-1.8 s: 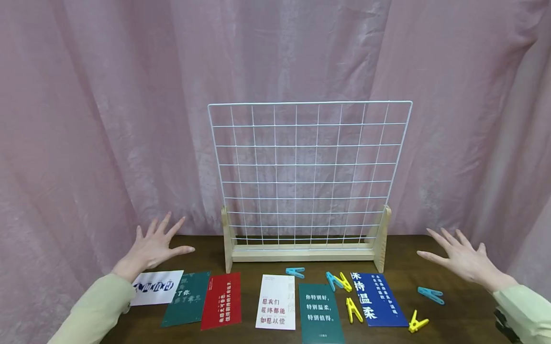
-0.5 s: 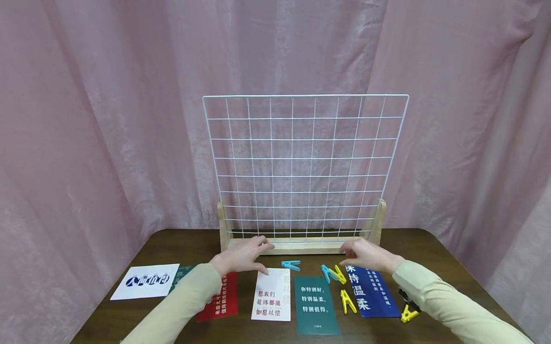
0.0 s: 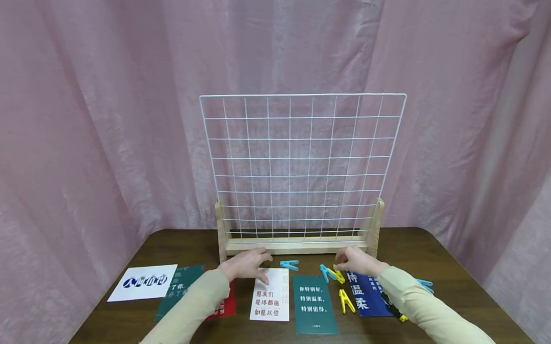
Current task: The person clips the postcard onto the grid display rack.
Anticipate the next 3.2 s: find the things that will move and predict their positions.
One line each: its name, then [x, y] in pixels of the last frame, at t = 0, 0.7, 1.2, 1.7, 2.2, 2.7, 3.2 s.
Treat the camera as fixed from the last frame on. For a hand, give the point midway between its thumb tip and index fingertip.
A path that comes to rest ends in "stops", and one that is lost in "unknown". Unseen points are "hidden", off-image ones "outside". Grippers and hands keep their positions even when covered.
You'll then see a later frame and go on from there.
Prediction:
white postcard with red text: [270, 294] [270, 294] [272, 293] [267, 287] [261, 287] [261, 274] [260, 253]
yellow clothespin: [338, 275] [338, 275] [338, 275] [338, 275] [338, 275] [337, 272] [334, 258]
left hand: [269, 271] [264, 277] [264, 276] [262, 264] [257, 262] [255, 249] [251, 232]
right hand: [332, 264] [330, 266] [330, 263] [329, 264] [328, 266] [330, 263] [328, 252]

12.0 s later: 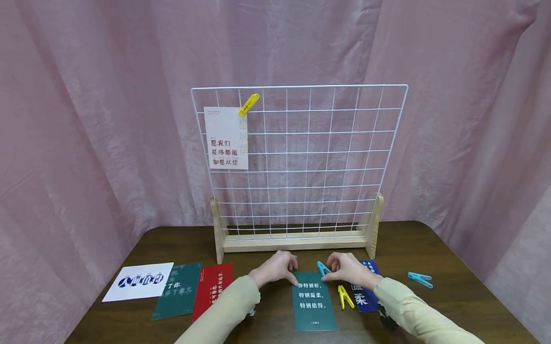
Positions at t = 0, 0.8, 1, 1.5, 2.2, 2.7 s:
green postcard with three lines of white text: [313, 300] [313, 301] [314, 304] [314, 302] [309, 285] [299, 268]
blue clothespin: [324, 269] [321, 262] [319, 262] [315, 262] [317, 248] [325, 231]
left hand: [296, 276] [294, 279] [295, 277] [297, 283] [296, 259] [290, 240]
right hand: [322, 271] [324, 267] [322, 265] [317, 264] [319, 247] [330, 228]

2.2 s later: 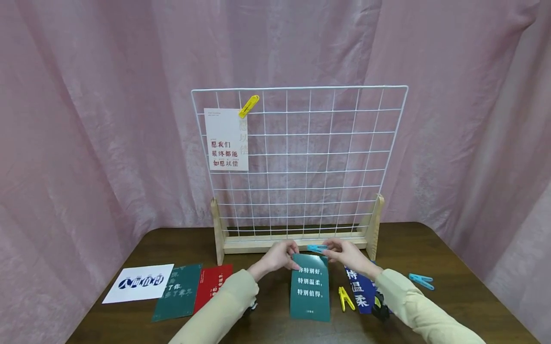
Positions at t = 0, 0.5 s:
green postcard with three lines of white text: [310, 287] [300, 269]
blue clothespin: [318, 249] [325, 232]
left hand: [296, 260] [291, 241]
right hand: [319, 248] [330, 229]

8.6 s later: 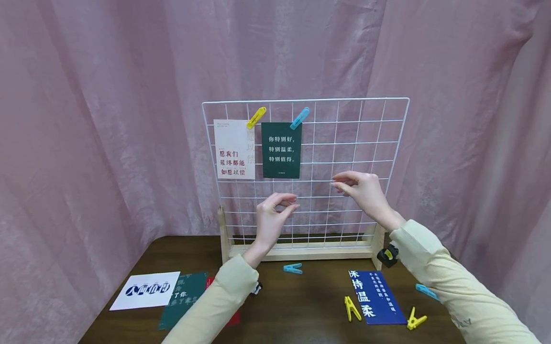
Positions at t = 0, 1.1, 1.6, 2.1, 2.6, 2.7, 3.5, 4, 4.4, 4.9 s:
red postcard: [224, 306] [224, 306] [224, 306] [224, 306] [221, 299] [221, 299] [221, 301] [222, 298] [221, 288] [232, 265]
yellow clothespin: [351, 308] [351, 308] [351, 308] [349, 304] [344, 297] [342, 293] [339, 281] [335, 273] [333, 261] [336, 240]
left hand: [295, 201] [269, 255] [234, 260] [219, 269] [218, 279] [218, 279] [219, 281] [219, 274] [220, 261] [231, 241]
right hand: [330, 182] [348, 276] [351, 301] [349, 310] [347, 301] [347, 297] [342, 284] [338, 272] [336, 261] [338, 241]

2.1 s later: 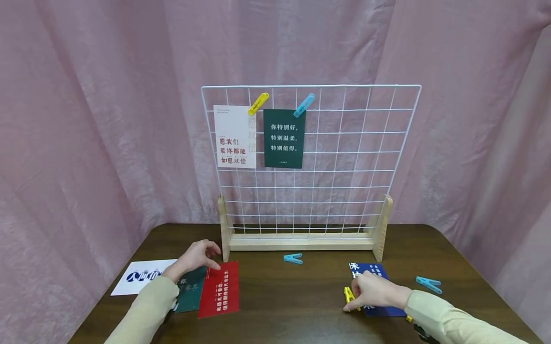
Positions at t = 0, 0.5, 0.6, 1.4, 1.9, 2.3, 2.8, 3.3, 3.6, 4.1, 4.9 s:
red postcard: [220, 290] [220, 290] [220, 290] [220, 292] [220, 289] [220, 279] [230, 257] [241, 236] [243, 224] [242, 211] [241, 208]
yellow clothespin: [350, 297] [344, 290] [343, 286] [339, 275] [335, 266] [334, 254] [338, 234] [337, 222] [330, 215] [312, 203] [281, 189]
left hand: [219, 259] [217, 269] [217, 269] [218, 271] [219, 264] [220, 252] [230, 231] [238, 212] [238, 201] [237, 190] [239, 188]
right hand: [349, 303] [347, 294] [347, 290] [343, 277] [339, 266] [337, 255] [340, 234] [339, 223] [333, 214] [317, 200] [284, 186]

